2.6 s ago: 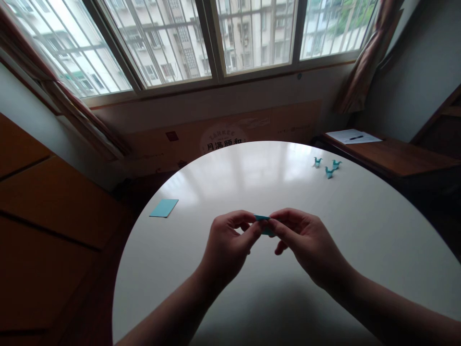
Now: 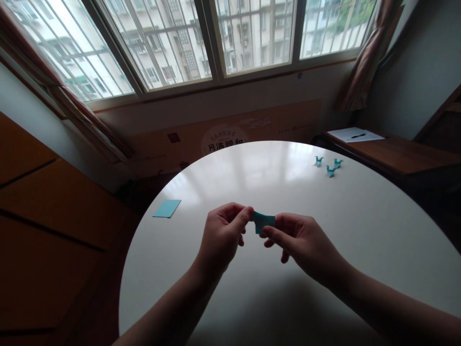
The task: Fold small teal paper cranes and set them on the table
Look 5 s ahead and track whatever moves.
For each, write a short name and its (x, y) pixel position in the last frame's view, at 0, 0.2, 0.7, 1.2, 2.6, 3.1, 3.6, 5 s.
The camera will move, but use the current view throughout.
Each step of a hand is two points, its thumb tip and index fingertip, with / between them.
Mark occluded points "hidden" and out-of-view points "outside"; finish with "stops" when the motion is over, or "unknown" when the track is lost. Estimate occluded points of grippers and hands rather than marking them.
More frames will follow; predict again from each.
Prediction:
partly folded teal paper: (264, 223) (267, 218) (271, 216) (267, 227) (267, 232) (265, 234) (264, 227) (262, 225)
left hand: (257, 209)/(256, 220) (253, 204)/(253, 216) (276, 222)/(278, 224) (266, 221)/(267, 226) (268, 228)/(270, 228) (267, 224)/(267, 231) (254, 203)/(264, 219) (266, 222)/(263, 233)
right hand: (263, 231)/(260, 233) (268, 224)/(265, 232) (279, 220)/(274, 217) (271, 225)/(268, 213) (271, 232)/(266, 223) (264, 235)/(263, 232) (270, 224)/(269, 231) (266, 232)/(264, 230)

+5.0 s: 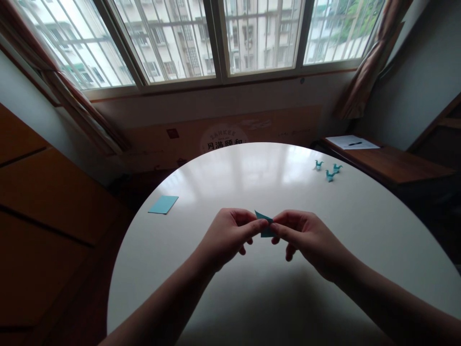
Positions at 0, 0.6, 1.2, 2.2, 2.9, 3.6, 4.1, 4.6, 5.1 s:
partly folded teal paper: (264, 225) (271, 223) (278, 216) (278, 218) (274, 216) (280, 212) stops
left hand: (269, 222)/(264, 233) (268, 217)/(268, 221) (272, 219)/(270, 223) (277, 218)/(273, 226) (273, 216)/(268, 223) (280, 221)/(276, 229) (281, 225)/(278, 237) (273, 223)/(272, 233) (273, 220)/(267, 210)
right hand: (268, 232)/(266, 230) (271, 223)/(269, 230) (273, 221)/(271, 224) (273, 224)/(267, 228) (274, 225)/(265, 225) (278, 218)/(273, 223) (280, 218)/(276, 225) (279, 217)/(273, 221) (276, 220)/(272, 226)

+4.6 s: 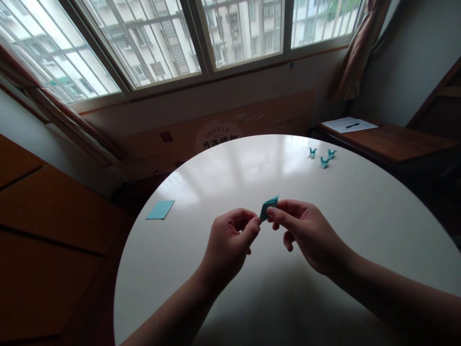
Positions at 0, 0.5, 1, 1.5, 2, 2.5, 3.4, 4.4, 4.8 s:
partly folded teal paper: (268, 208) (268, 208) (259, 212) (262, 211) (260, 216) (259, 216) (259, 219) (258, 210) (257, 217)
left hand: (262, 219)/(262, 229) (260, 216)/(255, 207) (256, 216)/(257, 209) (262, 220)/(265, 214) (257, 221)/(265, 222) (259, 216)/(260, 221) (259, 220)/(260, 227) (259, 215)/(258, 216) (263, 218)/(260, 221)
right hand: (266, 213)/(262, 216) (264, 216)/(262, 221) (257, 226)/(252, 220) (259, 224)/(255, 220) (263, 215)/(255, 225) (261, 216)/(253, 223) (259, 220)/(254, 224) (256, 225)/(251, 218) (254, 232)/(249, 228)

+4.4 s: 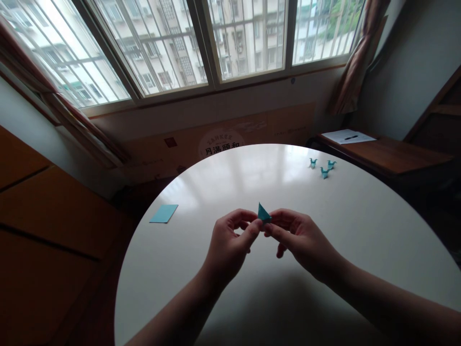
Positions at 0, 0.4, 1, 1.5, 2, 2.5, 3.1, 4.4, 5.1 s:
partly folded teal paper: (263, 216) (262, 223) (261, 231) (263, 218) (263, 218) (262, 220) stops
left hand: (265, 222)/(263, 222) (268, 224)/(265, 227) (261, 220)/(255, 228) (258, 214)/(255, 215) (264, 225)/(261, 217) (256, 221)/(258, 223) (262, 226)/(262, 226) (259, 231)/(263, 233) (255, 227)/(258, 227)
right hand: (262, 231)/(257, 224) (259, 238)/(254, 234) (258, 240)/(258, 246) (263, 226)/(259, 232) (265, 224)/(253, 226) (264, 226)/(252, 226) (266, 226)/(255, 228) (263, 229)/(250, 222) (261, 231)/(248, 230)

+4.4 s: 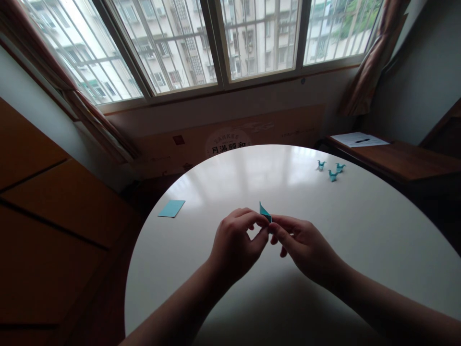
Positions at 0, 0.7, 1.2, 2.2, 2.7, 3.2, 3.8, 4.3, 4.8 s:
partly folded teal paper: (266, 215) (266, 219) (268, 219) (270, 224) (268, 224) (264, 223) (265, 221) stops
left hand: (265, 229)/(269, 231) (262, 224)/(265, 225) (263, 228)/(266, 226) (272, 229)/(276, 222) (270, 226)/(272, 220) (266, 224)/(261, 214) (262, 222)/(260, 219) (263, 220)/(259, 218) (266, 219)/(256, 211)
right hand: (269, 227)/(257, 220) (267, 229)/(254, 227) (269, 226)/(258, 232) (275, 219)/(261, 225) (274, 222)/(261, 220) (271, 228)/(259, 218) (267, 233)/(261, 214) (268, 228)/(258, 216) (273, 223)/(262, 218)

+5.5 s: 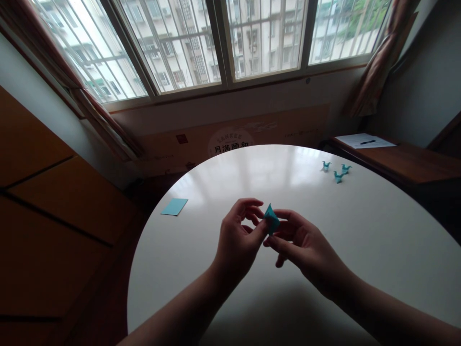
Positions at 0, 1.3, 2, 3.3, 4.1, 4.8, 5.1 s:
partly folded teal paper: (272, 220) (271, 224) (276, 224) (281, 227) (277, 223) stops
left hand: (273, 220)/(264, 208) (272, 230)/(279, 220) (269, 224)/(279, 215) (279, 231)/(284, 217) (275, 227)/(278, 217) (280, 220)/(281, 225) (275, 217)/(279, 226)
right hand: (267, 239)/(264, 216) (279, 233)/(278, 231) (287, 231)/(283, 227) (282, 232)/(284, 223) (282, 231)/(284, 223) (284, 233)/(283, 229) (282, 235)/(281, 231)

